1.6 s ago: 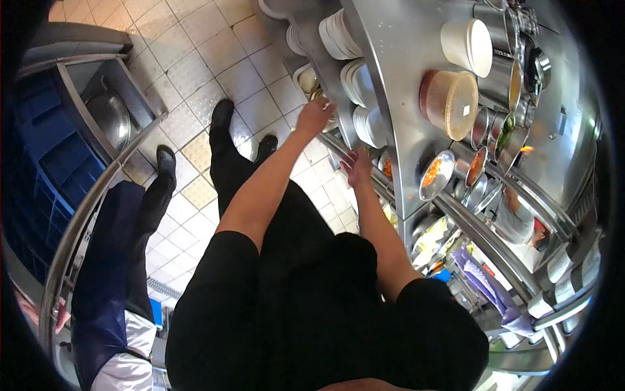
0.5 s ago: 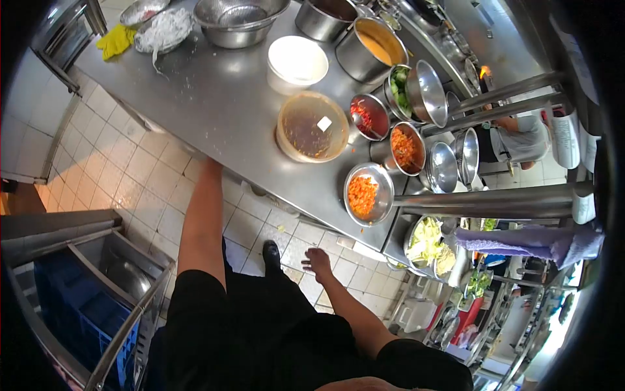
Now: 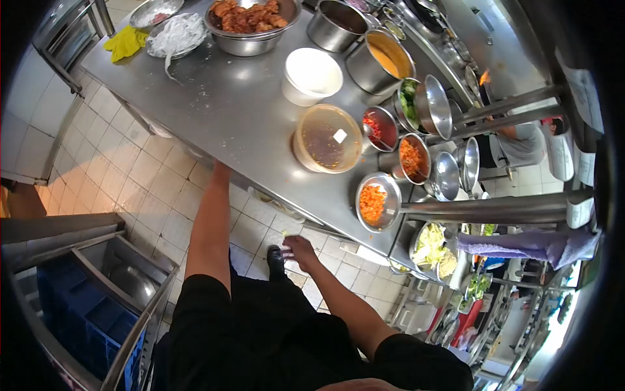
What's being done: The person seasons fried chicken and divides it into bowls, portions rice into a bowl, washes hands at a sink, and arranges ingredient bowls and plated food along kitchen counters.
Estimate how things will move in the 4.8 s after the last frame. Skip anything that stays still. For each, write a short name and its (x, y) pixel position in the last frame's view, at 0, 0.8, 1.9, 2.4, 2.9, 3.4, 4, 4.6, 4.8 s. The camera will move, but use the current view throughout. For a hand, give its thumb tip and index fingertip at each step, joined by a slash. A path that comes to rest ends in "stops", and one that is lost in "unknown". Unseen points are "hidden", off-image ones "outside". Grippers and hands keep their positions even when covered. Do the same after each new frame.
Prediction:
perforated steel colander: (251, 17) (251, 17) (255, 7) outside (75, 54) (70, 19) outside hidden hidden
white square bowl: hidden hidden hidden (64, 137) (41, 85) hidden hidden hidden hidden
white square bowl: hidden hidden hidden (79, 144) (51, 93) (46, 54) hidden hidden hidden
left hand: (240, 142)/(232, 131) (240, 136)/(237, 126) (164, 161)/(164, 152) (52, 154)/(54, 145) (30, 102)/(33, 98) unknown
right hand: (285, 241)/(284, 240) (242, 176)/(241, 173) outside/(299, 1) outside (88, 43)/(91, 41) (80, 12)/(82, 11) outside unknown

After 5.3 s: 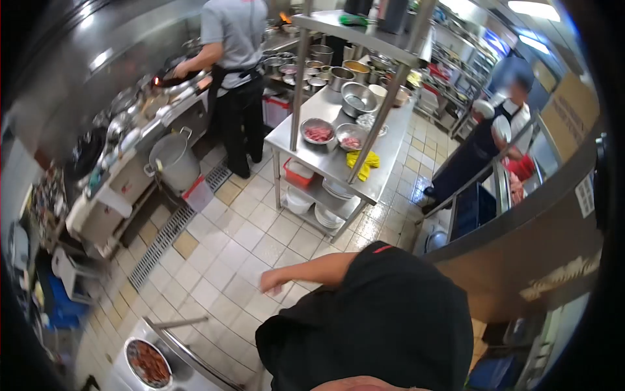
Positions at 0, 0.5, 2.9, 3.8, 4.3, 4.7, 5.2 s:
small seasoning shaker jar: hidden hidden hidden hidden (309, 275) (201, 339) (121, 362)
left hand: (160, 373)/(150, 378) (331, 233)/(325, 222) unknown
right hand: (262, 292)/(267, 293) (431, 158)/(427, 160) unknown

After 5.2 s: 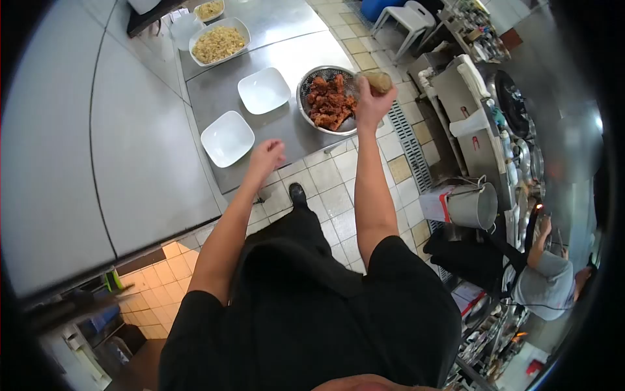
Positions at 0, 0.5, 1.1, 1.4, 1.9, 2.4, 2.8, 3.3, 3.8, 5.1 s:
perforated steel colander: (330, 100) (330, 100) (329, 100) (330, 100) (331, 102) (330, 100) (329, 100) (330, 101) (336, 78) (318, 92)
small seasoning shaker jar: (374, 83) (362, 80) (344, 68) (367, 64) (362, 89) (341, 69) (338, 62) (353, 70) (423, 88) (339, 52)
left hand: (283, 145)/(282, 144) (265, 100)/(276, 107) (307, 112)/(307, 117) (307, 119)/(308, 125) (303, 109)/(303, 117) (304, 110)/(304, 119) (302, 112)/(304, 123) (308, 112)/(308, 118) (322, 105)/(324, 106) (305, 120)/(305, 128)
right hand: (358, 80)/(372, 79) (348, 82)/(360, 78) (338, 65)/(351, 63) (351, 64)/(365, 63) (353, 88)/(367, 88) (339, 66)/(352, 63) (328, 59)/(341, 58) (349, 68)/(363, 66) (421, 84)/(426, 85) (330, 52)/(347, 48)

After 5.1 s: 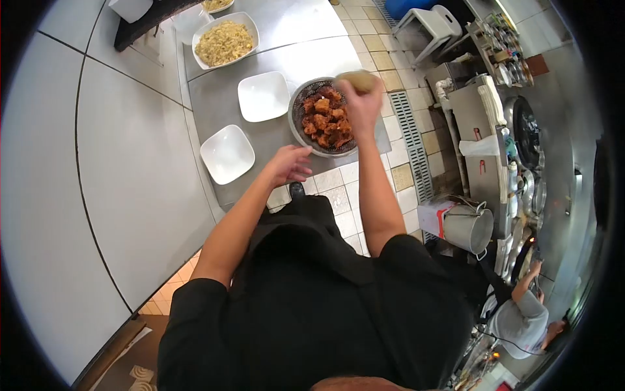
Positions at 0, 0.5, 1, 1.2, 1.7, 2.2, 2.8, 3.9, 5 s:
small seasoning shaker jar: (355, 82) (355, 79) (347, 93) (363, 95) (360, 102) (291, 165) (301, 165) (335, 140) (336, 97)
left hand: (309, 149)/(308, 154) (271, 195)/(273, 195) (270, 198)/(273, 200) (269, 193)/(272, 199) (274, 197)/(275, 192) (268, 196)/(271, 196) (263, 194)/(265, 196) (331, 141)/(330, 136) (289, 168)/(287, 168)
right hand: (345, 82)/(364, 77) (335, 81)/(350, 76) (333, 98)/(349, 89) (344, 97)/(359, 90) (350, 103)/(365, 97) (296, 155)/(284, 161) (304, 154)/(294, 159) (347, 131)/(331, 130) (333, 91)/(345, 82)

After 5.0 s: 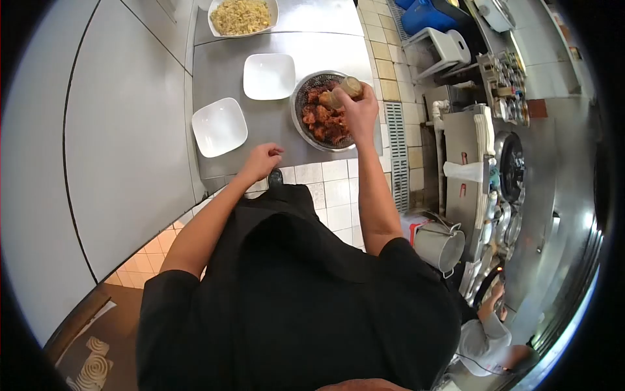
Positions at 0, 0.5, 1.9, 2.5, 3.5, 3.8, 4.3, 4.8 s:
perforated steel colander: (328, 110) (328, 110) (328, 110) (340, 98) (275, 50) (286, 33) (295, 22) (223, 69)
white square bowl: (269, 76) (269, 76) (269, 76) (271, 79) (288, 93) stops
small seasoning shaker jar: (346, 91) (389, 97) (217, 70) stops
left hand: (282, 152)/(279, 152) (290, 157)/(284, 167) (263, 146)/(256, 138) (283, 119)/(276, 103) (254, 78)/(248, 76) (283, 89)/(262, 77) (280, 95)/(263, 81) (206, 142)/(197, 146)
right hand: (348, 84)/(360, 79) (379, 94)/(390, 89) (229, 72)/(230, 58) (360, 124)/(354, 122) (302, 62)/(300, 58) (310, 55)/(308, 48) (312, 47)/(310, 41) (262, 75)/(258, 73)

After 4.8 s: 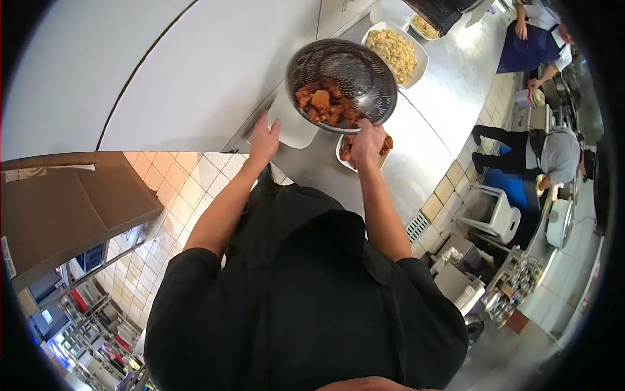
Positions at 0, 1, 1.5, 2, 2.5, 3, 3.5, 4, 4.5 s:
perforated steel colander: (342, 86) (426, 109) (443, 154) (431, 133) (439, 142) (424, 148) stops
white square bowl: (291, 122) (314, 125) stops
left hand: (275, 120)/(266, 114) (324, 146)/(321, 124) (394, 149)/(388, 139) (321, 121)/(318, 114) (350, 147)/(353, 128) (352, 135)/(359, 126) (356, 140)/(364, 133) (349, 148)/(352, 137) (344, 155)/(346, 143)
right hand: (363, 120)/(362, 115) (424, 144)/(429, 135) (430, 186)/(437, 180) (422, 166)/(422, 162) (428, 173)/(427, 169) (423, 177)/(417, 173) (390, 184)/(392, 182) (383, 144)/(382, 135) (377, 140)/(379, 138)

